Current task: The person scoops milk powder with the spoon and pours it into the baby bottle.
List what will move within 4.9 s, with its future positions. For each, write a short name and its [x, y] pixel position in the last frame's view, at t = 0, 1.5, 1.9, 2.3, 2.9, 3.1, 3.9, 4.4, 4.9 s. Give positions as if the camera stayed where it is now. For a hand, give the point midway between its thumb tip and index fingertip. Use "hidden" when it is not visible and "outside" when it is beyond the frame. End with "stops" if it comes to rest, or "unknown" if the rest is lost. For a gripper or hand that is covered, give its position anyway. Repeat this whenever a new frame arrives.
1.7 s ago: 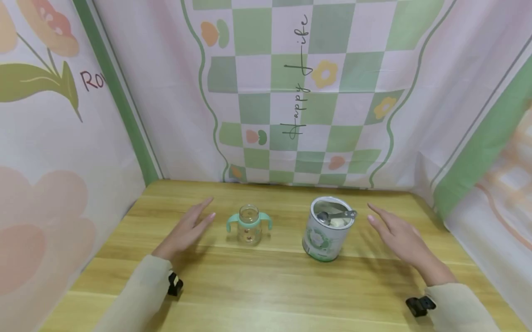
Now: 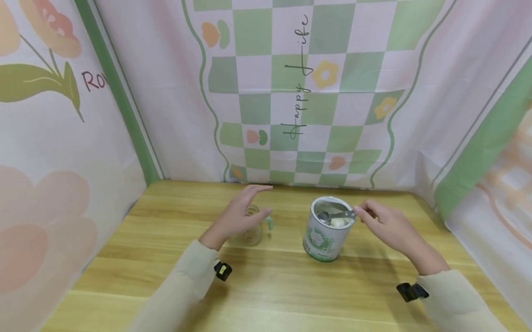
left hand: [282, 198] [341, 217] [339, 212] [343, 215] stops
right hand: [366, 213] [361, 215] [357, 215] [355, 215] [348, 218] [346, 219] [348, 215] [358, 213] [361, 212]

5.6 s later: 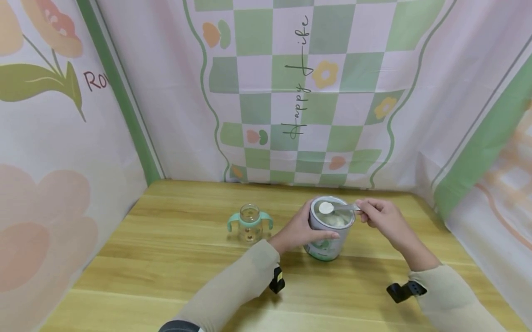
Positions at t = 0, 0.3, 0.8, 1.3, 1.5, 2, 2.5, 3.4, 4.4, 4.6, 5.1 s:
metal measuring spoon: [340, 207] [341, 207] [342, 205] [342, 201] [341, 199] [329, 197] [317, 195] [283, 198] [264, 204] [264, 206] [262, 210]
left hand: [342, 214] [342, 214] [344, 215] [334, 209] [329, 205] [311, 193] [288, 188] [262, 211] [265, 215] stops
right hand: [368, 208] [369, 207] [371, 206] [373, 202] [371, 200] [360, 198] [345, 195] [310, 198] [286, 208] [286, 210] [281, 213]

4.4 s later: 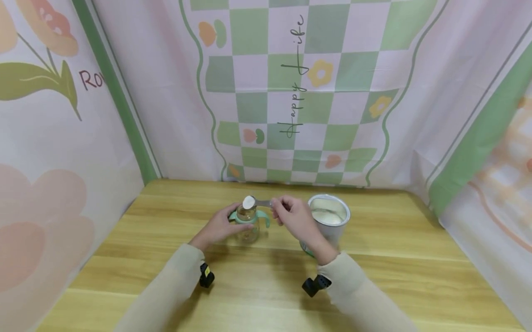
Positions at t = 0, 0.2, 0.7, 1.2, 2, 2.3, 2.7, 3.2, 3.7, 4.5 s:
metal measuring spoon: [260, 203] [260, 204] [258, 209] [255, 212] [254, 211] [255, 211] [255, 212] [255, 213] [255, 210] [260, 203]
right hand: [282, 206] [282, 208] [277, 211] [273, 214] [273, 220] [275, 221] [275, 220] [274, 220] [276, 218] [280, 208]

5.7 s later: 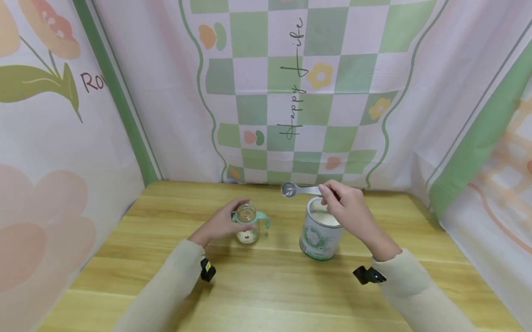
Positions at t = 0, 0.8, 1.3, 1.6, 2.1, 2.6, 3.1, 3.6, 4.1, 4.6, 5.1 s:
metal measuring spoon: [303, 190] [326, 195] [332, 204] [332, 208] [329, 212] [328, 214] [326, 216] [322, 219] [326, 217] [329, 212] [334, 208]
left hand: [264, 211] [289, 195] [317, 206] [325, 210] [331, 211] [338, 213] stops
right hand: [331, 193] [355, 198] [358, 206] [353, 205] [347, 208] [346, 213] [341, 215] [336, 220] [344, 214] [354, 210] [361, 206]

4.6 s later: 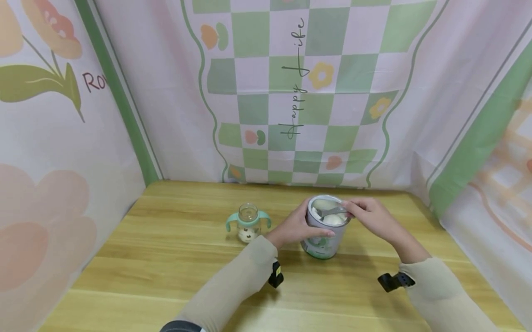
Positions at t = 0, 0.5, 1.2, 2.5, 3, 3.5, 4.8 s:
metal measuring spoon: [331, 211] [335, 207] [338, 206] [334, 200] [328, 197] [313, 194] [272, 198]
left hand: [340, 214] [340, 214] [339, 215] [330, 209] [313, 200] [290, 195] [264, 214]
right hand: [355, 209] [362, 205] [366, 205] [364, 201] [357, 197] [342, 196] [297, 197]

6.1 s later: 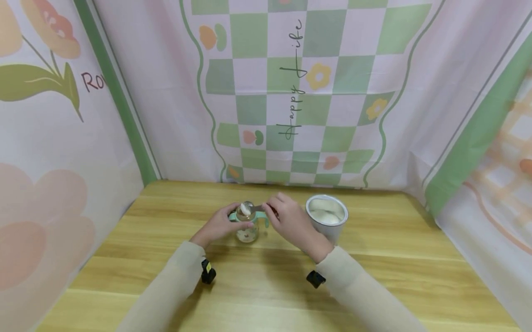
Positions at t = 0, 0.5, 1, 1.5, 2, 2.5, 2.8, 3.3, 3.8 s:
metal measuring spoon: [256, 208] [255, 211] [255, 213] [255, 214] [255, 210] [258, 204] [259, 201] [269, 198] [290, 193]
right hand: [275, 209] [274, 214] [275, 219] [275, 221] [276, 219] [278, 212] [281, 208] [291, 205] [313, 201]

